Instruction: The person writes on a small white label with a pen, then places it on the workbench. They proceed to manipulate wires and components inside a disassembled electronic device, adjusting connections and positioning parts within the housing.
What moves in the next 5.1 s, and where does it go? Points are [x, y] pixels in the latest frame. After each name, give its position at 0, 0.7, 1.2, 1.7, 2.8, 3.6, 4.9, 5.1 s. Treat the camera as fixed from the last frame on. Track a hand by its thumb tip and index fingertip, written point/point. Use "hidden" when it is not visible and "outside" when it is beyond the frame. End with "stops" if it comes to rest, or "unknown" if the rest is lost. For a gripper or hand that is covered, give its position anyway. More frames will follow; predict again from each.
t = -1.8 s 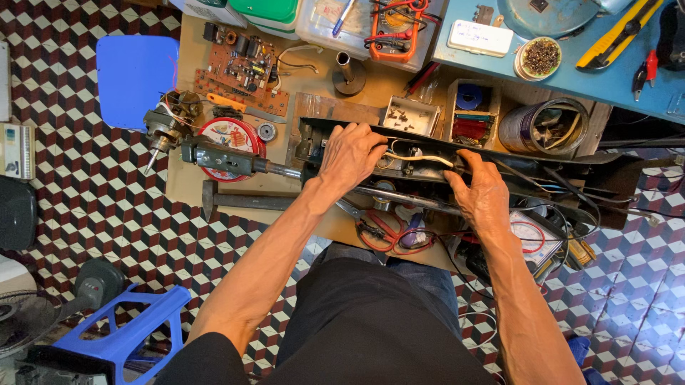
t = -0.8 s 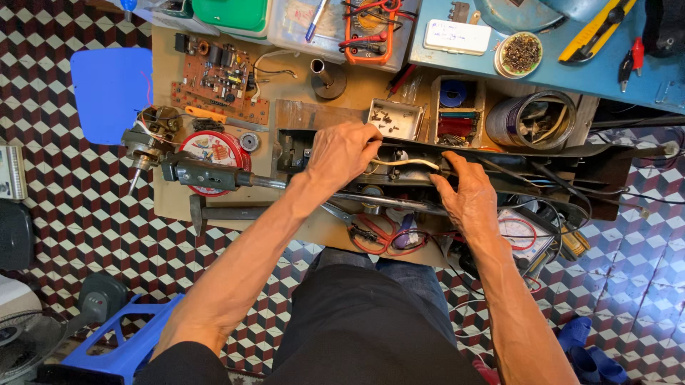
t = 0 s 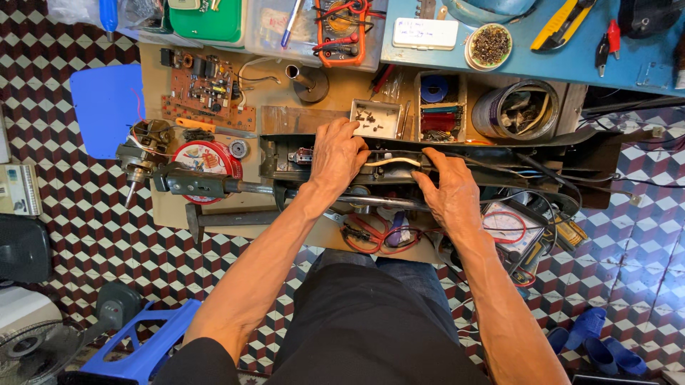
left hand: [367, 155]/[362, 145] [370, 150]/[367, 141] [330, 156]/[325, 147] [364, 153]/[364, 143] [381, 145]/[375, 144] [380, 150]/[376, 143] [371, 148]/[367, 145] [367, 156]/[363, 152]
right hand: [416, 176]/[428, 150] [418, 174]/[429, 148] [419, 174]/[430, 148] [417, 176]/[432, 146] [452, 199]/[482, 172] [449, 200]/[474, 174] [449, 201]/[472, 175] [435, 192]/[443, 171]

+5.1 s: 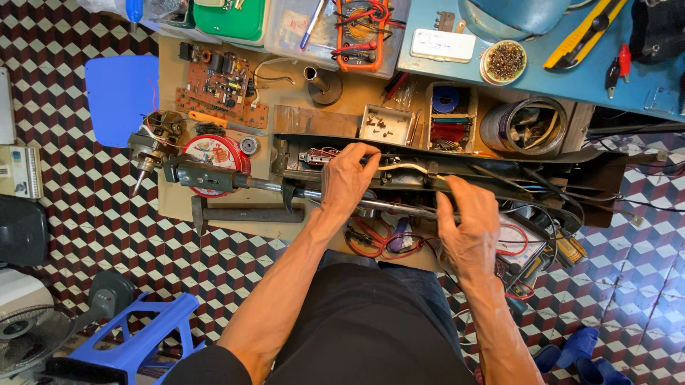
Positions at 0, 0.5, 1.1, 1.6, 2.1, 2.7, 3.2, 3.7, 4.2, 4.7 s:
cream-colored power cable: [412, 166] [414, 167] [401, 170] [402, 171] [414, 170] [403, 172] [431, 181] [432, 179] [434, 181] [441, 175]
left hand: [376, 159]/[372, 155] [380, 159]/[383, 143] [381, 162]/[388, 143] [379, 154]/[384, 140] [421, 173]/[426, 157] [399, 154]/[404, 153] [397, 157]/[395, 157] [399, 156]/[401, 156] [400, 158]/[404, 161] [398, 154]/[407, 151]
right hand: [440, 198]/[450, 178] [425, 169]/[419, 155] [415, 168]/[408, 152] [413, 165]/[410, 149] [462, 155]/[438, 159] [431, 166]/[429, 160] [424, 174]/[422, 166] [423, 174]/[423, 169] [421, 174]/[423, 172] [423, 169]/[422, 160]

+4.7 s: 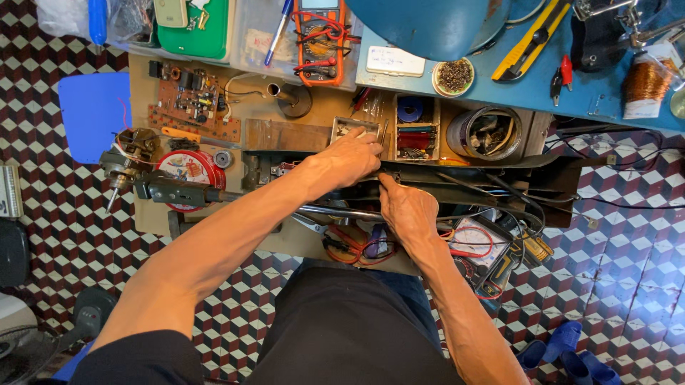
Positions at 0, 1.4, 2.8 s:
cream-colored power cable: [411, 187] [390, 168] [390, 168]
left hand: [362, 172]/[371, 169] [287, 200]/[292, 195] [351, 203]/[350, 188]
right hand: [383, 188]/[382, 178] [332, 127]/[323, 122] [371, 207]/[366, 182]

